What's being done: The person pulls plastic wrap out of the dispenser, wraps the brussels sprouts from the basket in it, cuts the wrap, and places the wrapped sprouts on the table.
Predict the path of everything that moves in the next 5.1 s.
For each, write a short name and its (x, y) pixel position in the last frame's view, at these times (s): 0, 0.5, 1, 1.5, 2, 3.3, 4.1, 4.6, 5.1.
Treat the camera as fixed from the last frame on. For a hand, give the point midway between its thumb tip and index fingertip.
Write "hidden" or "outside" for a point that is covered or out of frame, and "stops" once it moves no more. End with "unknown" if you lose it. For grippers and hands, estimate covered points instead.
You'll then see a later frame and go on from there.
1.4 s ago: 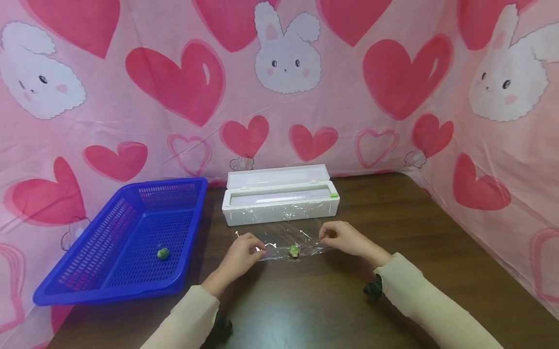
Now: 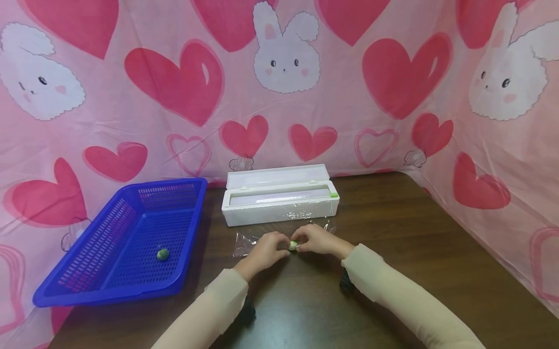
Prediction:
brussels sprout: (293, 246) (292, 242) (291, 238) stops
sheet of clear plastic wrap: (288, 234) (287, 230) (289, 228) (289, 227) (287, 227) (288, 227) (288, 227) (265, 236) (265, 236)
left hand: (290, 252) (288, 242) (288, 238) (288, 240) (286, 241) (285, 240) (286, 240) (289, 224) (310, 202)
right hand: (294, 248) (292, 242) (293, 237) (294, 233) (293, 241) (296, 240) (296, 239) (306, 218) (321, 197)

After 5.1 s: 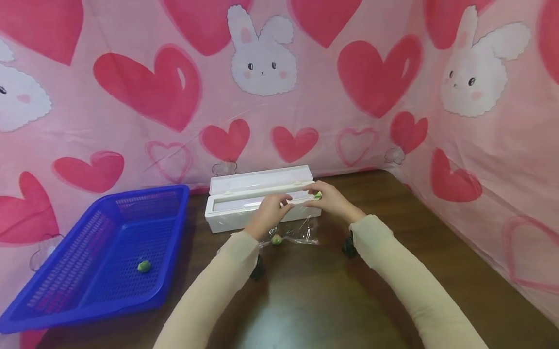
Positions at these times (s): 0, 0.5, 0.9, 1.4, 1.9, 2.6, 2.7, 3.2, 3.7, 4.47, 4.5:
green slide cutter: (318, 195) (318, 195) (318, 195) (317, 195) (318, 195) (317, 196) (317, 196) (316, 196) (314, 196) (268, 204) (265, 204)
left hand: (293, 203) (309, 197) (311, 197) (315, 194) (318, 195) (314, 197) (313, 197) (313, 198) (311, 199) (267, 204) (263, 204)
right hand: (304, 198) (311, 194) (315, 196) stops

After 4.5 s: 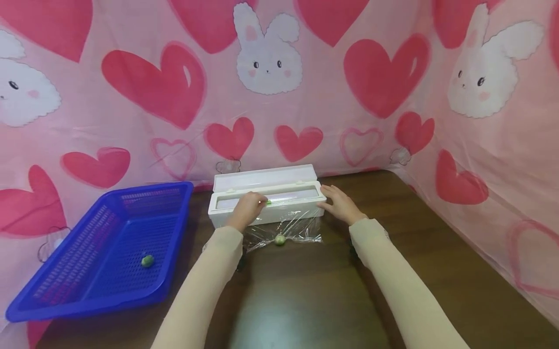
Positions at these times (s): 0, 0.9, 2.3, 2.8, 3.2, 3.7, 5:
green slide cutter: (267, 203) hidden (217, 210) (216, 209) (216, 210) (212, 209) hidden
left hand: (266, 203) (239, 206) (217, 207) (217, 208) (214, 208) (211, 207) (221, 212)

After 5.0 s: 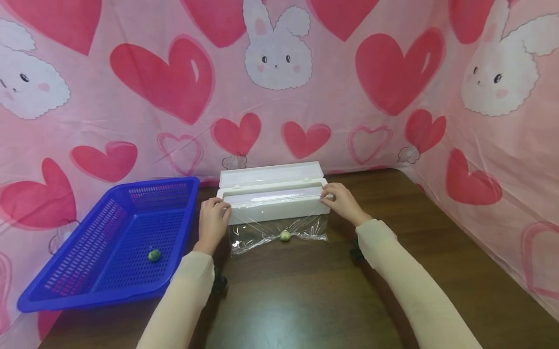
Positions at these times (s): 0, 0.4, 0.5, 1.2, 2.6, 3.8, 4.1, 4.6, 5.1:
sheet of clear plastic wrap: (279, 228) (279, 228) (279, 228) (279, 230) (281, 239) stops
left hand: (228, 208) (227, 213) (226, 215) (230, 225) (235, 257) (240, 265) (241, 264) (241, 246) (267, 240)
right hand: (322, 201) (323, 204) (324, 204) (326, 214) (335, 237) (331, 242) (330, 242) (321, 229) (301, 229)

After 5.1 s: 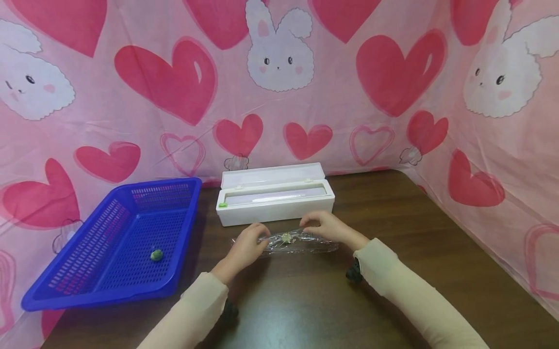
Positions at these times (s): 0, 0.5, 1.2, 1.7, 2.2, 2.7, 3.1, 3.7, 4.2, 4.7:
left hand: (269, 241) (281, 243) (280, 245) (279, 246) (277, 244) (280, 242) (284, 246) (280, 248) (284, 245) (279, 250)
right hand: (302, 230) (289, 239) (289, 239) (290, 240) (290, 241) (290, 248) (291, 249) (290, 253) stops

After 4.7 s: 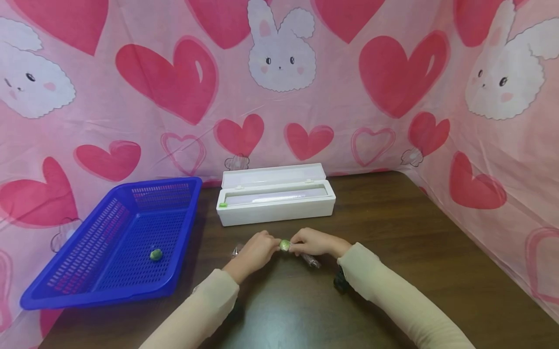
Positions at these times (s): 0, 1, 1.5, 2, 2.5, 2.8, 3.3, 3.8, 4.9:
brussels sprout: (285, 245) (284, 247) (284, 249) (285, 245) (287, 241) (286, 238) (284, 239) (281, 238) (275, 237)
left hand: (279, 251) (276, 253) (275, 256) (281, 241) (281, 237) (284, 249) (280, 238) (277, 236) (273, 237)

